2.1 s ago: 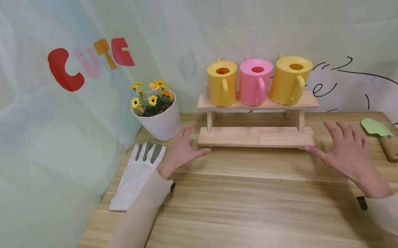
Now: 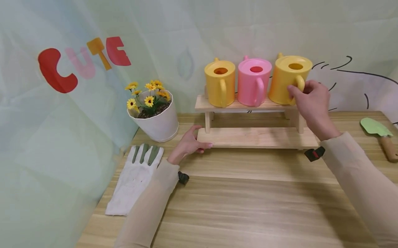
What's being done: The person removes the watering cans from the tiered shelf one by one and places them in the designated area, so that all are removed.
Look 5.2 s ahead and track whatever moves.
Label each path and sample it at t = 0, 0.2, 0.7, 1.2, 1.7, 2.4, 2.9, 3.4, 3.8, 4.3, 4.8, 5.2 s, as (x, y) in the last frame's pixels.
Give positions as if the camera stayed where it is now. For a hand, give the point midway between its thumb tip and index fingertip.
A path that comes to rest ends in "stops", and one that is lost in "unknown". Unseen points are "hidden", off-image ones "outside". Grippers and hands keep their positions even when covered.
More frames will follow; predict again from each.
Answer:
large yellow watering can: (290, 80) (290, 80) (290, 80) (291, 80) (296, 81) (303, 89) (309, 103) (312, 123) (310, 136) (309, 147) (311, 156) (309, 158)
right hand: (282, 87) (280, 85) (279, 84) (287, 86) (294, 89) (303, 100) (311, 117) (315, 140) (310, 153) (311, 164) (311, 172) (308, 173)

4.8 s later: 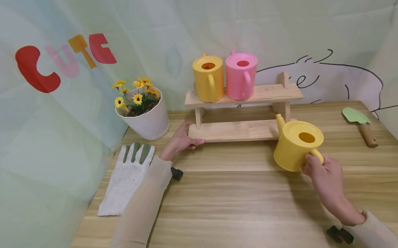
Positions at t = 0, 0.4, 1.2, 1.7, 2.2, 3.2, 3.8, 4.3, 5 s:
large yellow watering can: (297, 146) (295, 148) (292, 152) (292, 153) (292, 154) (289, 156) stops
right hand: (298, 161) (296, 162) (294, 167) (294, 171) (288, 170) (304, 157) (301, 132) (279, 116) (249, 89)

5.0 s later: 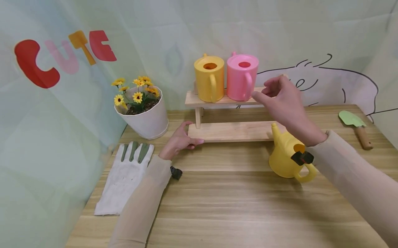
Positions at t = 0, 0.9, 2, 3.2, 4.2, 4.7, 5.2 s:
pink watering can: (242, 77) (242, 77) (242, 77) (247, 80) (250, 94) (254, 105) (256, 119)
right hand: (250, 90) (237, 86) (237, 84) (243, 87) (248, 106) (253, 121) (257, 137)

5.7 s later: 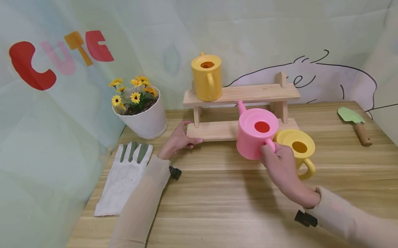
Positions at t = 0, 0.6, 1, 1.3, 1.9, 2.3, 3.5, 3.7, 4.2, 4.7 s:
pink watering can: (256, 133) (256, 147) (255, 152) (256, 154) stops
right hand: (257, 153) (254, 165) (254, 168) (254, 171) (252, 173) (250, 173) (258, 172) (261, 169) (266, 157) (255, 139)

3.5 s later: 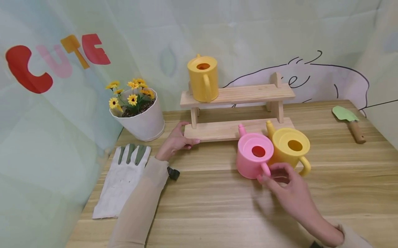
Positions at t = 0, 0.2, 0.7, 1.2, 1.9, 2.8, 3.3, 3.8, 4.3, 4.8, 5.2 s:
right hand: (255, 172) (258, 168) (263, 156) (251, 138) (228, 111) (202, 84) (196, 87) (195, 88) (195, 84) (199, 83) (201, 84)

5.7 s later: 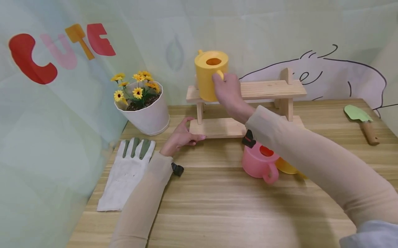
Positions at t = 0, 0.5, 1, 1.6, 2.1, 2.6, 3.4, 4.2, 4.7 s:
small yellow watering can: (211, 76) (214, 80) (217, 89) (218, 107) (220, 124) (220, 138) (220, 149) (220, 152) (221, 153)
right hand: (207, 83) (212, 89) (217, 101) (220, 122) (222, 139) (220, 154) (219, 164) (219, 168) (218, 169)

